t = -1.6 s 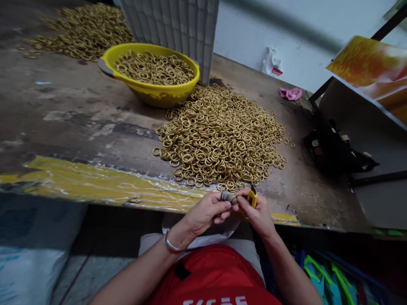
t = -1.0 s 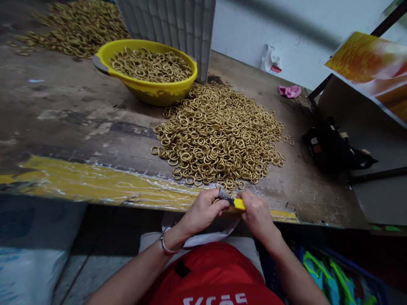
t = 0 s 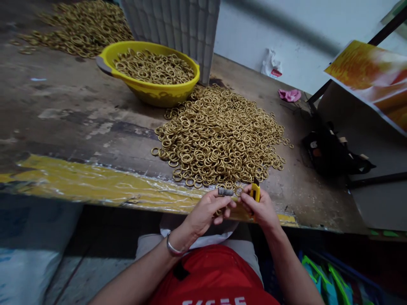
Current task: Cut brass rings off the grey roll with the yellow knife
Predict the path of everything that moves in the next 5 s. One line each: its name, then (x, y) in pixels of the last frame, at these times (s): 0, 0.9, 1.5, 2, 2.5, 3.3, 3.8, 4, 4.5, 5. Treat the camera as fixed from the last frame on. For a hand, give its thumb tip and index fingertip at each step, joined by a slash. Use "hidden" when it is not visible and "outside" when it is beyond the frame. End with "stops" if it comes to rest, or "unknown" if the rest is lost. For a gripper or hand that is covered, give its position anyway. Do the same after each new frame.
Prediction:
yellow utility knife: (255, 193) (239, 206) (234, 195) (229, 191) (240, 206) (232, 208) (234, 193) (226, 188) (244, 194) (234, 209)
handful of brass rings: (218, 213) (207, 214) (198, 215) hidden hidden (212, 208) (201, 219) (195, 215) (207, 218) (205, 208)
left hand: (233, 198)/(231, 199) (233, 202)/(229, 208) (212, 198)/(206, 203) (208, 192)/(204, 201) (223, 207)/(228, 205) (226, 208)/(223, 212) (213, 201)/(207, 211) (206, 199)/(205, 207) (221, 202)/(223, 204) (224, 207)/(221, 213)
right hand: (241, 194)/(243, 196) (244, 211)/(235, 207) (241, 199)/(231, 195) (230, 195)/(229, 195) (230, 199)/(232, 203) (239, 211)/(231, 207) (240, 198)/(233, 194) (236, 193)/(230, 191) (231, 194)/(231, 199) (236, 211)/(228, 209)

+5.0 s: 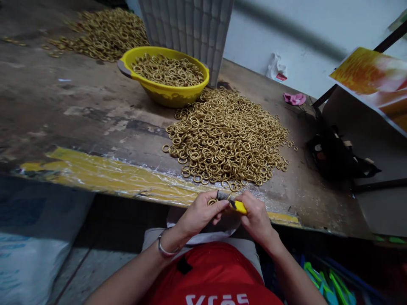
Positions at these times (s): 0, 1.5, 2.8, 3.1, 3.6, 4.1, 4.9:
yellow utility knife: (239, 206) (246, 194) (245, 197) (240, 189) (251, 207) (244, 205) (233, 207)
handful of brass rings: (212, 202) (212, 212) hidden hidden hidden hidden hidden
left hand: (230, 202)/(227, 208) (227, 200)/(226, 203) (206, 225)/(204, 228) (206, 223)/(202, 228) (216, 228)/(213, 233) (224, 207)/(224, 211) (225, 210)/(226, 216)
right hand: (241, 208)/(233, 205) (234, 195)/(236, 204) (249, 201)/(241, 197) (243, 194)/(241, 194) (240, 198)/(243, 203) (232, 199)/(234, 208) (244, 206)/(237, 203)

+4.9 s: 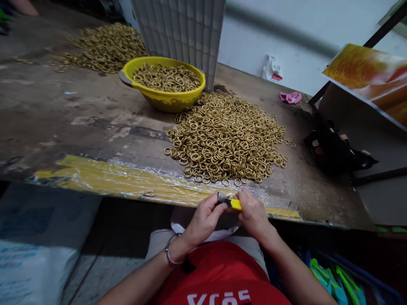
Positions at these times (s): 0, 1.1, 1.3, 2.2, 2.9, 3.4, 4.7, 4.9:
yellow utility knife: (235, 204) (246, 195) (245, 199) (240, 201) (243, 182) (250, 188) (258, 190) (248, 187)
left hand: (226, 206)/(227, 212) (233, 205)/(230, 206) (231, 206)/(232, 209) (230, 211)/(229, 216) (225, 191)/(225, 201) (232, 192)/(230, 194) (236, 221)/(230, 224) (229, 198)/(226, 207)
right hand: (245, 203)/(238, 201) (233, 198)/(236, 206) (237, 197)/(238, 207) (250, 201)/(243, 199) (249, 184)/(246, 182) (239, 190)/(242, 198) (261, 193)/(256, 192) (256, 190)/(249, 185)

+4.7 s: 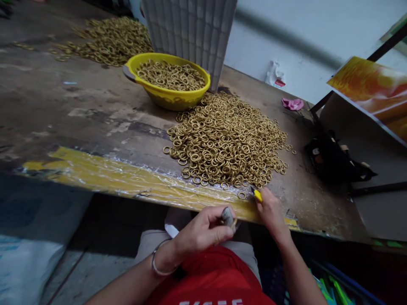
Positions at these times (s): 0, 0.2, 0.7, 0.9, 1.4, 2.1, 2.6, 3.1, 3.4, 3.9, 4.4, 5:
yellow utility knife: (257, 194) (247, 191) (256, 192) (253, 199) (252, 197) (254, 200) (238, 206) (238, 196) (237, 191) (251, 195) (240, 203) (245, 197)
left hand: (235, 228)/(228, 230) (228, 202)/(224, 211) (232, 200)/(229, 204) (236, 203)/(230, 201) (240, 203)/(235, 202) (243, 203)/(240, 206) (240, 204)/(237, 207) (232, 195)/(228, 203) (228, 196)/(225, 200) (236, 203)/(237, 203) (232, 202)/(227, 206) (228, 207)/(222, 215)
right hand: (259, 198)/(254, 196) (255, 194)/(247, 188) (245, 192)/(248, 199) (244, 200)/(244, 204) (243, 202)/(243, 204) (246, 200)/(242, 203) (248, 209)/(239, 204) unknown

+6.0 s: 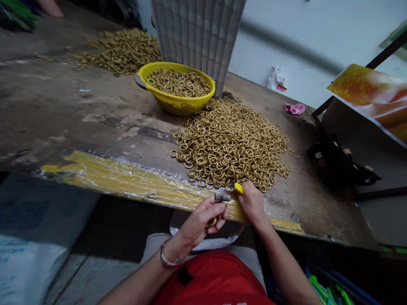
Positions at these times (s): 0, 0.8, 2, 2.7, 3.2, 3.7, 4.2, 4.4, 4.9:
yellow utility knife: (238, 187) (247, 203) (237, 208) (239, 189) (249, 197) (238, 206) (238, 199) (253, 190) (229, 188)
handful of brass rings: (213, 221) (220, 206) hidden hidden (216, 218) (212, 214) (209, 208) (212, 230) hidden
left hand: (228, 205)/(226, 207) (232, 204)/(235, 199) (230, 204)/(228, 208) (225, 200)/(222, 202) (228, 201)/(230, 201) (230, 208)/(227, 211) (223, 214)/(221, 220) (221, 236)/(217, 243) (210, 228)/(207, 234)
right hand: (242, 191)/(240, 192) (237, 195)/(239, 201) (244, 212)/(236, 210) (243, 193)/(241, 193) (236, 195)/(236, 200) (237, 207)/(233, 210) (250, 199)/(243, 198) (254, 195)/(249, 194) (233, 192)/(232, 193)

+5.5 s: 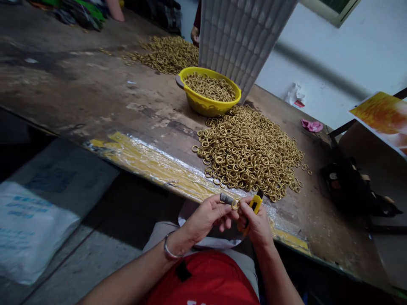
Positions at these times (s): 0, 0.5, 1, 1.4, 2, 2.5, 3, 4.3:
yellow utility knife: (255, 205) (247, 211) (241, 211) (248, 187) (258, 189) (257, 199) (245, 206) (255, 199)
left hand: (233, 207)/(232, 207) (236, 211)/(234, 213) (234, 209)/(233, 213) (239, 213)/(233, 217) (238, 198)/(235, 197) (240, 206)/(238, 208) (240, 206)/(237, 208) (238, 202)/(235, 204)
right hand: (243, 202)/(242, 206) (239, 209)/(237, 215) (251, 212)/(243, 208) (256, 192)/(248, 185) (245, 188)/(245, 190) (246, 198)/(243, 199) (252, 210)/(244, 204) (240, 201)/(240, 201)

